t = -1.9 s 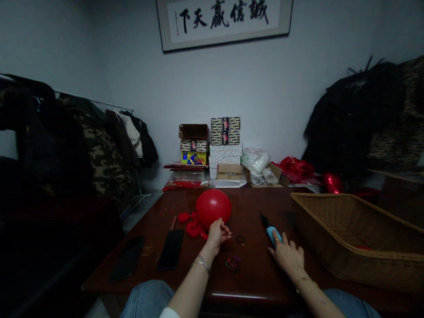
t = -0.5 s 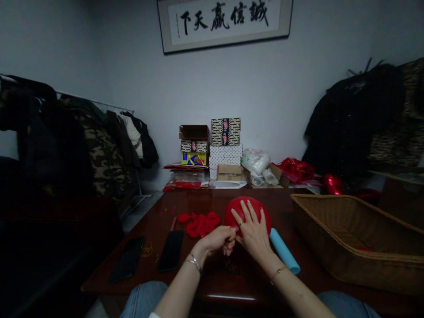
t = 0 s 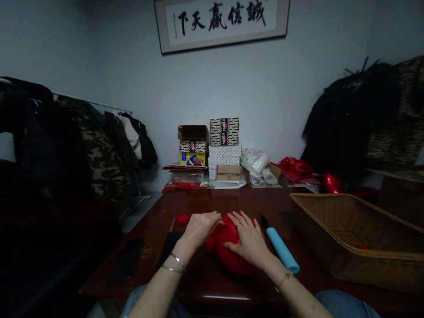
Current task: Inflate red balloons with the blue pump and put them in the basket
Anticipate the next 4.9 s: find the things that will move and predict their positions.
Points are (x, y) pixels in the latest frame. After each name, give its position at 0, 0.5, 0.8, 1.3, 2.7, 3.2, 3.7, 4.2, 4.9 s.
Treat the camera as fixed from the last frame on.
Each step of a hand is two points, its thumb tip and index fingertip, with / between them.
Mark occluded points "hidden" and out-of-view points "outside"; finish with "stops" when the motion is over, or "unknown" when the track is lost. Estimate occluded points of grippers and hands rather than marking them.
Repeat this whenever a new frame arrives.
inflated red balloon: (237, 245) (226, 225) (224, 223) (225, 236) (217, 245) stops
left hand: (222, 224)/(222, 223) (219, 218)/(224, 211) (222, 214)/(224, 208) (224, 222)/(231, 216) (221, 227)/(224, 225) (222, 227)/(225, 226) stops
right hand: (228, 244)/(228, 215) (231, 226)/(232, 206) (226, 231)/(232, 205) (224, 243)/(226, 209) (225, 243)/(230, 212) (244, 272)/(241, 258) (242, 282)/(236, 282) (243, 275)/(237, 278) (249, 271)/(246, 266)

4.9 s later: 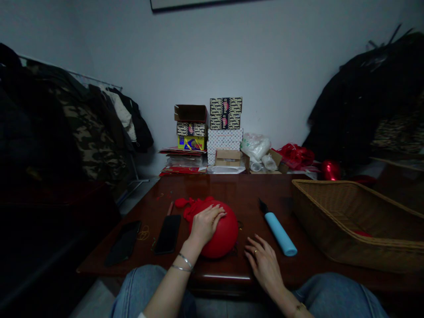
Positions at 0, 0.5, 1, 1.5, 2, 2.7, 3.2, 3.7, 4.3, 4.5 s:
small rubber band: hidden hidden (242, 253) (233, 213) (226, 212) (228, 212) (226, 218) (223, 216) hidden hidden
right hand: (247, 253)/(243, 249) (243, 258)/(239, 257) (245, 254)/(242, 258) (236, 213)/(232, 215) (230, 211)/(227, 213) (231, 212)/(228, 214) (228, 219)/(229, 224) (229, 216)/(222, 213) (231, 211)/(228, 201) (230, 210)/(227, 203)

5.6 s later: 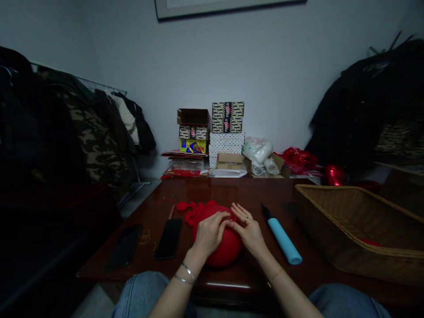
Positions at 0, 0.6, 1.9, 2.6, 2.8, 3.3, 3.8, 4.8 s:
inflated red balloon: (221, 239) (218, 238) (216, 239) (217, 241) (217, 237) (220, 235) (223, 241) (221, 250)
left hand: (226, 222)/(231, 216) (226, 220)/(231, 210) (219, 218)/(225, 218) (221, 219)/(227, 212) (212, 211)/(218, 203) (215, 223)/(224, 221) (216, 229)/(226, 227) (214, 227)/(217, 228)
right hand: (230, 222)/(231, 207) (223, 224)/(221, 215) (220, 223)/(223, 205) (216, 219)/(211, 215) (219, 220)/(213, 220) (221, 225)/(213, 227) (224, 228)/(217, 234) (215, 234)/(212, 240)

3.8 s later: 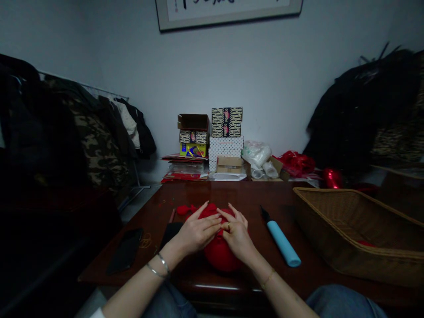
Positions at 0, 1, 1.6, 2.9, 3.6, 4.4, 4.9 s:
inflated red balloon: (223, 243) (221, 251) (219, 252) (215, 253) (216, 258) stops
left hand: (216, 231)/(226, 229) (215, 229)/(217, 229) (214, 226)/(212, 230) (215, 228)/(218, 225) (216, 232)/(226, 222) (209, 225)/(216, 229) (211, 227)/(216, 224)
right hand: (224, 230)/(218, 236) (216, 236)/(213, 242) (215, 236)/(215, 240) (214, 231)/(207, 229) (218, 230)/(211, 223) (215, 242)/(227, 247) (219, 220)/(214, 209)

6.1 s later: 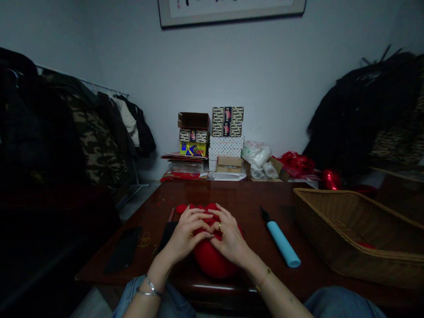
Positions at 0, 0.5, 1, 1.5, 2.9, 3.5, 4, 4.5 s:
inflated red balloon: (217, 249) (215, 255) (215, 257) (212, 258) (213, 256) (211, 257) (213, 256) (226, 222)
left hand: (211, 235)/(212, 234) (209, 245)/(213, 245) (209, 249)/(212, 250) (203, 239)/(204, 239) (205, 229)/(210, 220) (204, 227)/(207, 219) (207, 230)/(211, 221) (216, 224)/(222, 214)
right hand: (209, 236)/(209, 237) (205, 248)/(205, 243) (205, 252)/(209, 250) (210, 241)/(210, 240) (212, 230)/(210, 232) (209, 232)/(211, 222) (212, 231)/(209, 231) (225, 225)/(221, 222)

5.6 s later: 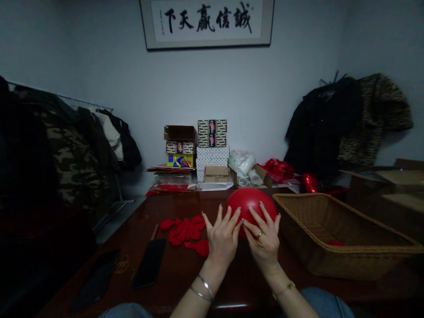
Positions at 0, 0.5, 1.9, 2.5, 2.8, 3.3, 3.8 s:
inflated red balloon: (250, 213) (281, 208) (337, 216) (315, 221) stops
left hand: (238, 224)/(241, 210) (268, 218)/(271, 205) (314, 210)/(305, 198) (279, 211)/(272, 198) (260, 216)/(253, 203) (220, 225)/(216, 214) (195, 239)/(197, 226)
right hand: (247, 227)/(242, 223) (277, 220)/(273, 217) (325, 213)/(323, 209) (301, 212)/(304, 203) (275, 215)/(277, 205) (250, 227)/(250, 217) (247, 236)/(248, 225)

